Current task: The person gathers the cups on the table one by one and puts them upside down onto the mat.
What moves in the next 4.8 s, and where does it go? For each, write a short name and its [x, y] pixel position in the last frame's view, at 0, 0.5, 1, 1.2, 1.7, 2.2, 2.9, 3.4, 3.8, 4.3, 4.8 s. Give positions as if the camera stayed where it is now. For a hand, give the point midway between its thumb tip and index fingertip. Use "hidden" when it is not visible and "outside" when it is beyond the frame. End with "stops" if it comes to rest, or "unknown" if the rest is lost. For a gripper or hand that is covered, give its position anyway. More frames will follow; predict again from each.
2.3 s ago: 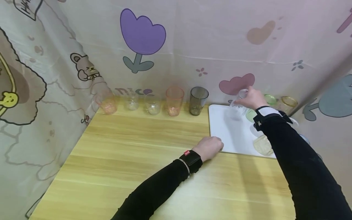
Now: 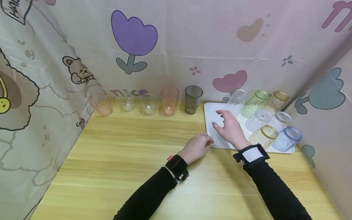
short wide clear glass: [148, 105] [148, 105] [148, 105] [148, 105] [148, 104] [148, 103] [144, 109] [148, 111] [165, 119] [185, 127] [197, 133]
left hand: [215, 146] [192, 133] [157, 112] [148, 108] [149, 105] [150, 104] [144, 104] [148, 111] [163, 116] [184, 128] [195, 131]
right hand: [219, 117] [211, 138] [212, 143] [212, 143] [213, 143] [213, 143] [213, 144] [213, 144] [210, 141] [200, 133] [201, 135]

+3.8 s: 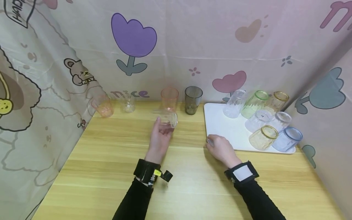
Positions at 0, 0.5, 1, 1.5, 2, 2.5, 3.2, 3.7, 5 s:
short wide clear glass: [165, 119] [184, 127] [197, 133] [206, 125] [225, 112] [238, 111] [237, 117] [237, 120] [239, 120]
left hand: [163, 117] [184, 129] [194, 131] [202, 133] [215, 140] [219, 147] [217, 148] [217, 148] [209, 138]
right hand: [210, 141] [199, 133] [200, 136] [210, 127] [232, 110] [244, 106] [243, 112] [243, 114] [219, 124]

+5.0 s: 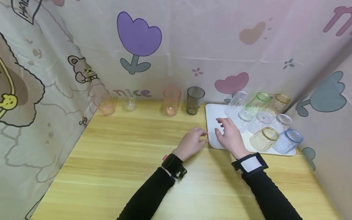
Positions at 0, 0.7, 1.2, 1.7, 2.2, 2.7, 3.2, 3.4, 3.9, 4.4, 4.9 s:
tall pink glass: [172, 101] [172, 101] [172, 101] [172, 100] [170, 102] [168, 104] [168, 109] [172, 113] [185, 121] [193, 129] [198, 128]
left hand: [211, 138] [180, 111] [171, 102] [173, 99] [172, 99] [166, 99] [163, 107] [166, 112] [178, 122] [190, 127] [193, 128]
right hand: [221, 125] [213, 145] [214, 145] [214, 145] [214, 145] [214, 145] [214, 145] [211, 139] [199, 131] [199, 132] [203, 132]

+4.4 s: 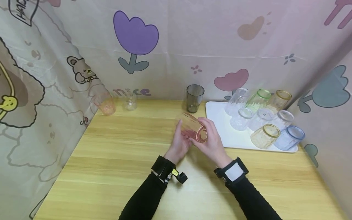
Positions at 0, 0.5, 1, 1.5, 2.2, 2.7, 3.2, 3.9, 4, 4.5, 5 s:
tall pink glass: [193, 127] [197, 127] [214, 121] [233, 123] [245, 130] stops
left hand: [189, 125] [192, 127] [206, 135] [214, 143] [216, 145] [216, 145] [216, 146] [206, 136] [202, 131] [175, 116] [145, 108]
right hand: [198, 131] [202, 130] [221, 120] [240, 117] [254, 122] [257, 124] [258, 124] [252, 118] [244, 119] [216, 134] [214, 144]

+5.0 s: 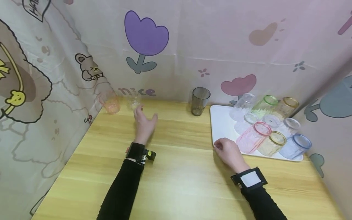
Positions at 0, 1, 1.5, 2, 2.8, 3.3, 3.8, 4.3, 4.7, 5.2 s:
small narrow clear glass: [134, 99] [135, 99] [134, 98] [135, 99] [145, 100] [159, 109] [185, 119] [200, 126] [203, 128] [212, 124]
left hand: [151, 109] [133, 101] [135, 100] [139, 97] [145, 98] [158, 108] [184, 116] [199, 123] [201, 127] [208, 134]
right hand: [219, 148] [219, 149] [219, 149] [220, 149] [220, 149] [216, 140] [206, 129] [205, 130] [206, 132] [217, 125]

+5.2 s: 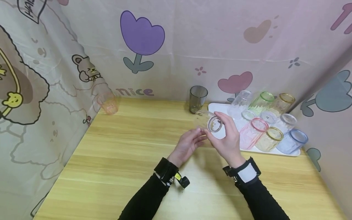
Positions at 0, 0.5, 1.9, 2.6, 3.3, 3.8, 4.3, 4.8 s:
small narrow clear glass: [209, 121] [216, 103] [218, 105] stops
left hand: [206, 131] [219, 146] [218, 148] [219, 148] [218, 146] [200, 135] [167, 122] [127, 110]
right hand: [214, 122] [221, 99] [223, 101] [225, 94] [226, 98] [217, 121] [214, 136] [216, 140]

